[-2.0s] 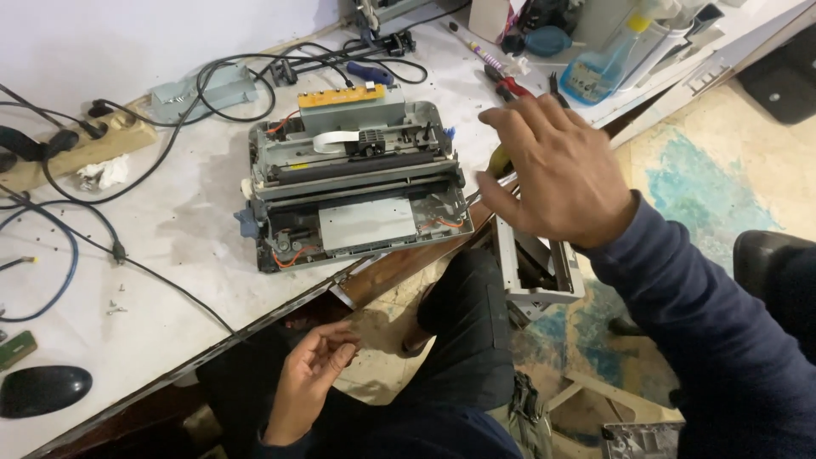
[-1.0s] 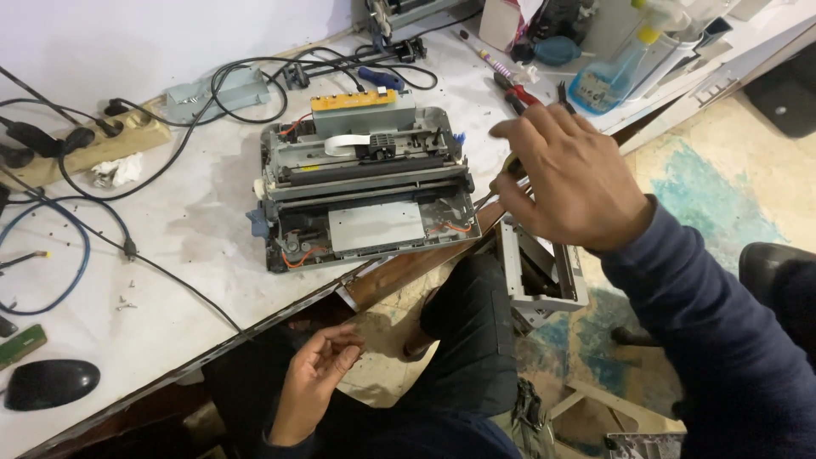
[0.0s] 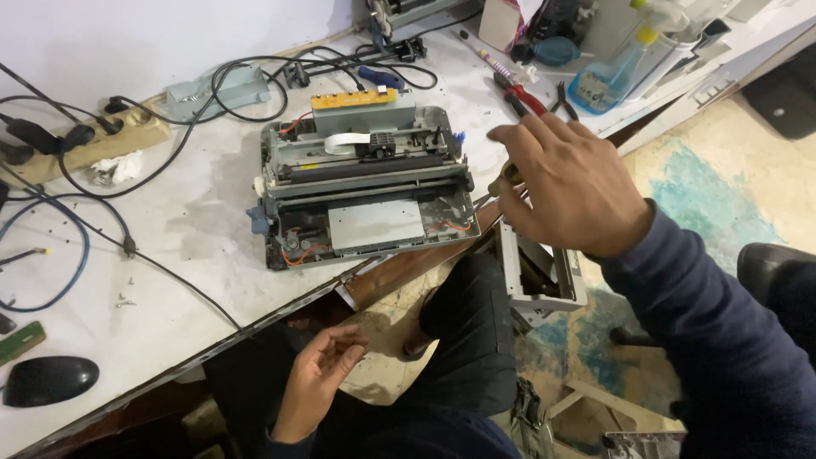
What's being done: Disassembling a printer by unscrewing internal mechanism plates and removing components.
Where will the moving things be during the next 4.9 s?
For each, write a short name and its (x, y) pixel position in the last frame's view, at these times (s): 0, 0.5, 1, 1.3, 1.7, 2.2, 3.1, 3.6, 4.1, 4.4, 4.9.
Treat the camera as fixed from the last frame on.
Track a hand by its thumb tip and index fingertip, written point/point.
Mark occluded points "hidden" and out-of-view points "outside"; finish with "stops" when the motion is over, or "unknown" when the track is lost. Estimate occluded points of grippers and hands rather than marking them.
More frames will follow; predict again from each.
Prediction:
right hand: (489, 172)/(499, 136) (488, 167)/(511, 145) (493, 172)/(509, 142) (488, 173)/(506, 145) (480, 174)/(499, 154) (494, 165)/(511, 129) (493, 166)/(512, 126) (481, 170)/(515, 141) (498, 164)/(521, 148) (494, 173)/(514, 148) (493, 170)/(520, 159)

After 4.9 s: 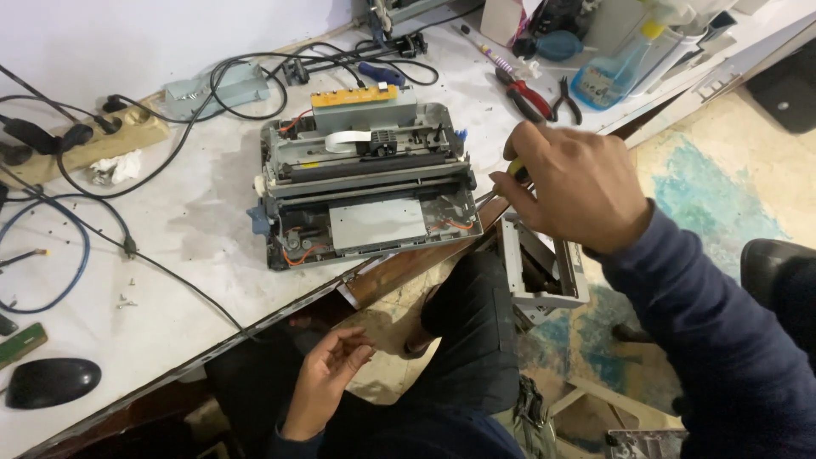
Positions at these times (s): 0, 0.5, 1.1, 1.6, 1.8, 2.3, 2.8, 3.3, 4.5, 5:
yellow-handled screwdriver: (513, 172) (518, 170) (530, 143) (474, 142) stops
open grey printer chassis: (367, 181) (367, 181) (367, 181) (367, 181) (360, 181) (370, 180) (323, 204) (336, 193) (358, 220) (336, 230)
left hand: (367, 350)/(368, 333) (366, 353)/(368, 335) (367, 348)/(370, 332) (376, 348)/(377, 331) (375, 341)/(375, 324) (290, 281)/(267, 268) (242, 266)/(267, 273) (260, 263)/(267, 266) (204, 256)/(213, 235) (265, 338)/(241, 310)
right hand: (498, 170)/(525, 159) (490, 162)/(538, 161) (547, 152)/(550, 137) (494, 170)/(507, 149) (490, 198)/(483, 199) (502, 205)/(494, 201) (468, 230)/(489, 199) (464, 237)/(465, 213) (456, 296)/(439, 281) (452, 272)/(430, 278)

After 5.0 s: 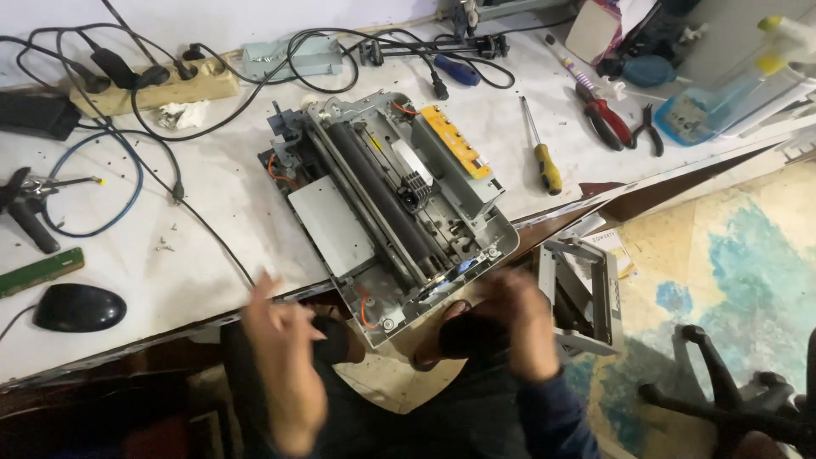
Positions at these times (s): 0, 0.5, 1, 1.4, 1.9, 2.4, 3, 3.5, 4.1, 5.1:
open grey printer chassis: (389, 210) (396, 218) (426, 248) (416, 221) (417, 202) (414, 202) (419, 200) (424, 187) (385, 176) (371, 176)
left hand: (295, 309)/(274, 276) (347, 351)/(337, 311) (263, 291)/(285, 260) (244, 192)/(308, 185) (270, 198)/(267, 178) (295, 198)/(276, 176) (362, 315)/(305, 283) (384, 297)/(335, 249) (315, 270)/(274, 248) (311, 271)/(268, 247)
right hand: (501, 282)/(473, 285) (506, 263)/(497, 244) (479, 362)/(462, 335) (422, 353)/(411, 317) (427, 326)/(418, 313) (551, 242)/(563, 218) (566, 213)/(560, 191) (540, 244)/(554, 204) (492, 266)/(507, 216) (456, 283)/(460, 251)

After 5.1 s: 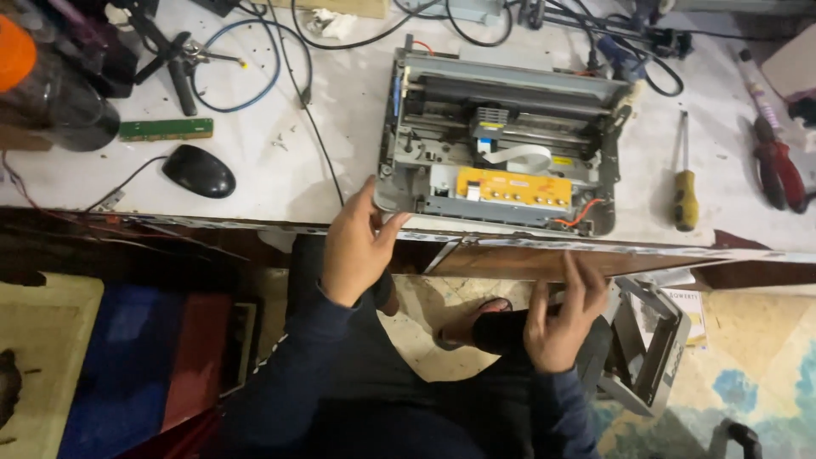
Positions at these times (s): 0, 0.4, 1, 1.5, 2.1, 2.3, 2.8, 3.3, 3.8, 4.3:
left hand: (407, 217)/(375, 179) (405, 216)/(371, 175) (405, 216)/(371, 175) (402, 221)/(372, 179) (406, 222)/(373, 174) (405, 224)/(375, 176) (260, 168)/(262, 174) (274, 149)/(275, 137) (234, 124)/(239, 109) (385, 79)/(387, 43)
right hand: (541, 283)/(561, 253) (455, 337)/(463, 323) (449, 339)/(450, 329) (448, 340)/(448, 329) (450, 339)/(453, 330) (451, 342)/(449, 331) (445, 334)/(445, 331) (444, 334)/(448, 325) (443, 333)/(446, 327) (552, 305)/(545, 312)

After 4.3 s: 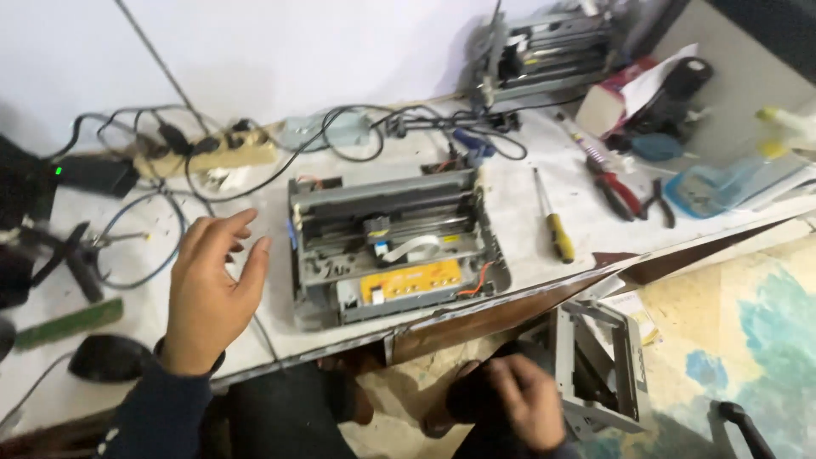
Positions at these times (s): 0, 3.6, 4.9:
left hand: (263, 237)/(257, 210) (446, 151)/(456, 151) (195, 296)/(199, 291)

